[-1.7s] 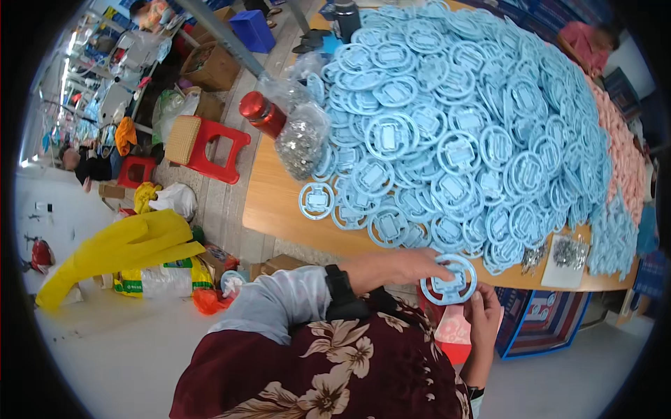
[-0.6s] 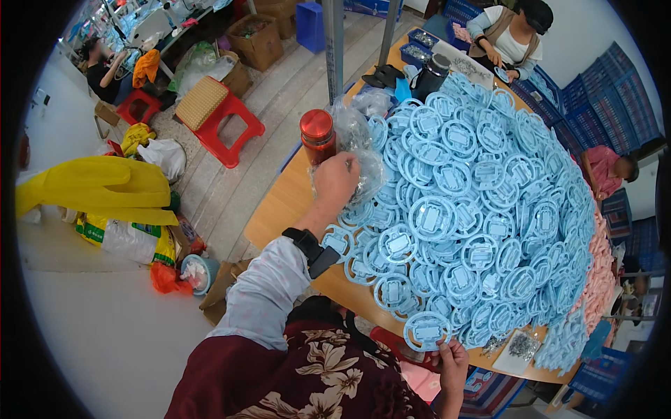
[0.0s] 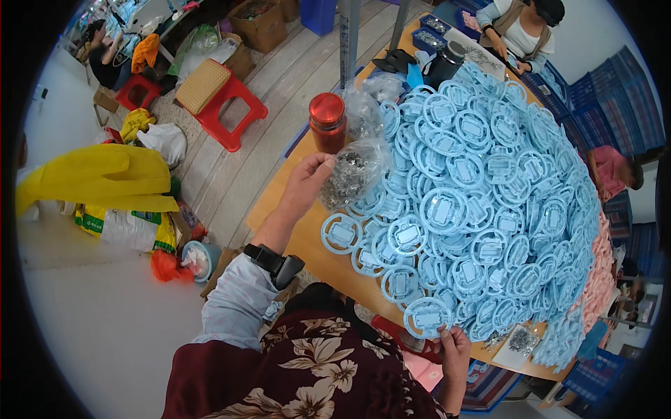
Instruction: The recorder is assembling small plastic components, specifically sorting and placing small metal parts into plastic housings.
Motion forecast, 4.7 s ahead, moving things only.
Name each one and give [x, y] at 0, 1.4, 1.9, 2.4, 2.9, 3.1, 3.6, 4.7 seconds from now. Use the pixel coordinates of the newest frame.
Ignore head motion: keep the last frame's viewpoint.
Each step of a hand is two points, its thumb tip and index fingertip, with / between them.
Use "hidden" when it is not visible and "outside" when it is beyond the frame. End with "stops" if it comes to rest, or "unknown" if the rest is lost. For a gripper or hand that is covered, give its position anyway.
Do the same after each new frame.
light blue round plastic housing: [428, 317] [424, 317] [427, 321] [426, 325] [426, 329] [427, 328] [443, 322] [475, 368]
clear bag of silver metal parts: [362, 113] [357, 102] [360, 108] [377, 109] [373, 89] [372, 114] stops
left hand: [331, 162]/[336, 162] [384, 120]/[379, 114] [391, 135]/[374, 121] [427, 141]/[408, 123] [392, 110]/[384, 96] [421, 158]/[414, 134] [402, 152]/[396, 134] [436, 363]/[436, 356]
right hand: [445, 331]/[442, 333] [441, 332]/[437, 332] [442, 336]/[439, 337] [443, 339]/[439, 339] [442, 343]/[438, 344] [443, 343]/[439, 344] [454, 338]/[449, 338] [473, 385]/[468, 382]

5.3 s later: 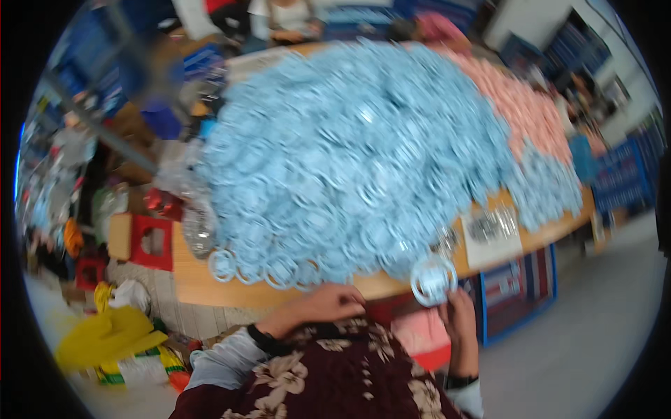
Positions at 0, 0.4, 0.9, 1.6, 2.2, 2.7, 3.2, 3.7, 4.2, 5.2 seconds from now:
light blue round plastic housing: [434, 280] [428, 284] [446, 291] [483, 268] [504, 193] [509, 207] [509, 215] [512, 226] [527, 278] hidden
thin metal tool: hidden hidden hidden hidden hidden [535, 211] [536, 217] [537, 229] [543, 281] hidden
left hand: [360, 310]/[360, 302] [337, 312]/[337, 306] [336, 309]/[338, 304] [358, 291]/[357, 286] [443, 251]/[438, 247] [457, 251]/[453, 247] [474, 248]/[469, 245] [473, 249]/[468, 246] [474, 249]/[468, 248] [456, 251]/[454, 248]
right hand: [450, 291]/[446, 294] [446, 296]/[439, 297] [461, 307]/[454, 310] [496, 282]/[491, 287] [519, 201]/[514, 204] [523, 216]/[517, 219] [523, 223]/[517, 225] [525, 234]/[519, 236] [535, 284]/[531, 287] [502, 232]/[498, 233]

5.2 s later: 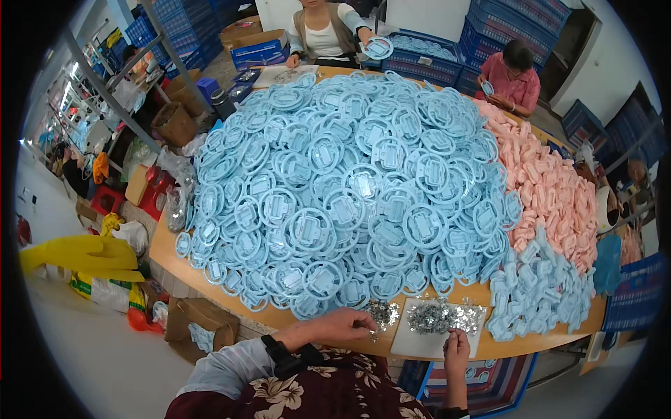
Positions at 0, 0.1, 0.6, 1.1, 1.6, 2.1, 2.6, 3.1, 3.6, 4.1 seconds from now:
thin metal tool: hidden hidden hidden [381, 361] [479, 325] [468, 287] [476, 288] stops
left hand: [366, 333]/[372, 329] [362, 334]/[367, 329] [334, 327]/[358, 317] [297, 340]/[313, 335] [334, 343]/[344, 336] [403, 328]/[403, 324] [396, 296]/[406, 283] [408, 299]/[410, 291] [417, 301]/[421, 293] [416, 319]/[421, 313]
right hand: [453, 334]/[449, 332] [450, 333]/[445, 332] [416, 346]/[414, 344] [381, 371]/[385, 367] [483, 331]/[486, 330] [477, 291]/[478, 288] [442, 291]/[448, 287] [452, 293]/[452, 291] [436, 296]/[435, 291] [438, 315]/[434, 310]

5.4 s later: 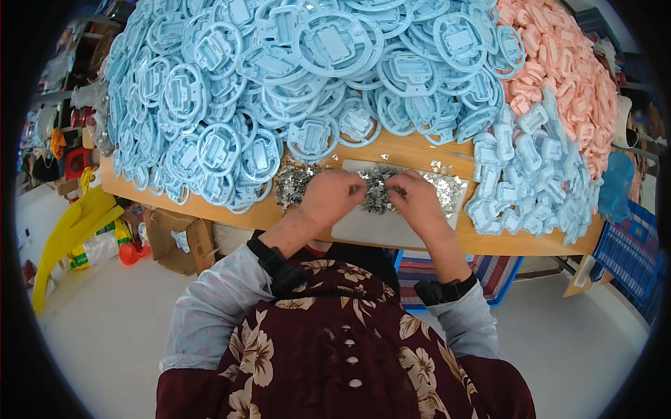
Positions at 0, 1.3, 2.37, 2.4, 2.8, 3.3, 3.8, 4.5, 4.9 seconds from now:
left hand: [362, 190]/[362, 184] [329, 189]/[326, 187] [277, 198]/[286, 198] [274, 199]/[284, 199] [285, 203]/[283, 213] [322, 202]/[321, 205] [352, 190]/[351, 185] [358, 185]/[363, 172] [378, 222]/[381, 178]
right hand: [392, 192]/[390, 185] [418, 147]/[420, 143] [329, 212]/[325, 203] [326, 214]/[322, 204] [329, 230]/[321, 219] [367, 218]/[368, 213] [404, 177]/[408, 173] [422, 188]/[419, 178] [403, 196]/[397, 179]

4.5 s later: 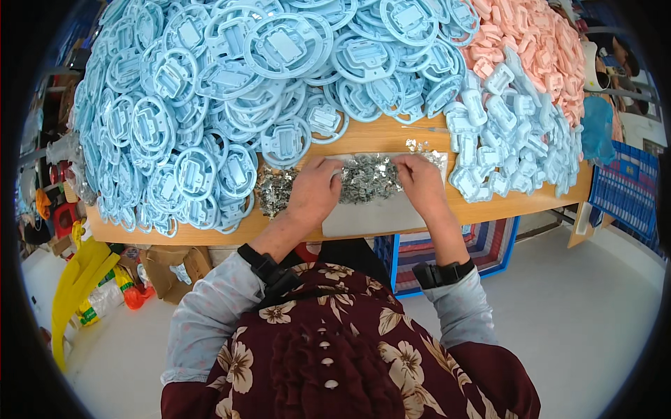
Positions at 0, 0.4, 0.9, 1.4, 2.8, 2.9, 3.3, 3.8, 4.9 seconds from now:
left hand: [338, 180]/[340, 166] [365, 211]/[359, 167] [365, 213]/[362, 153] [361, 215]/[364, 161] [205, 255]/[218, 241] [212, 256]/[224, 242] [211, 258]/[223, 243] [199, 256]/[210, 253] [73, 180]/[73, 188]
right hand: [401, 169]/[397, 160] [385, 181]/[375, 165] [402, 170]/[397, 154] [382, 189]/[376, 170] [299, 234]/[303, 226] [298, 235]/[304, 227] [286, 239]/[291, 231] [287, 238]/[290, 230] [243, 229]/[246, 224]

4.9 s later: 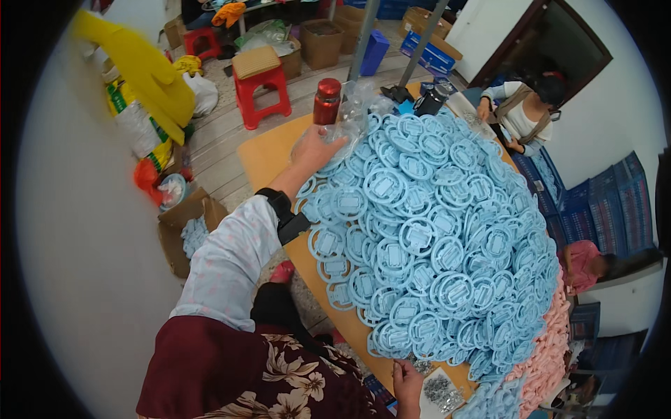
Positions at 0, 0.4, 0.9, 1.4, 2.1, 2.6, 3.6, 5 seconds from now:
clear bag of dark metal parts: [323, 145] [332, 150] [318, 144] [319, 132] [314, 132] [318, 142] [326, 133] [321, 135]
clear bag of silver metal parts: [356, 107] [356, 107] [356, 107] [356, 107] [356, 107] [354, 106] [390, 107] [360, 161]
left hand: [338, 141]/[319, 133] [330, 137]/[332, 125] [312, 127]/[320, 114] [305, 125]/[317, 107] [304, 123]/[314, 109] [310, 143]/[321, 131] [324, 128]/[333, 118] [318, 156]/[330, 173]
right hand: [398, 366]/[397, 364] [359, 333]/[361, 331] [334, 149]/[340, 160] [337, 132]/[335, 130] [329, 138]/[331, 134] [351, 114]/[376, 104] [432, 92]/[423, 93] [408, 161]/[387, 161]

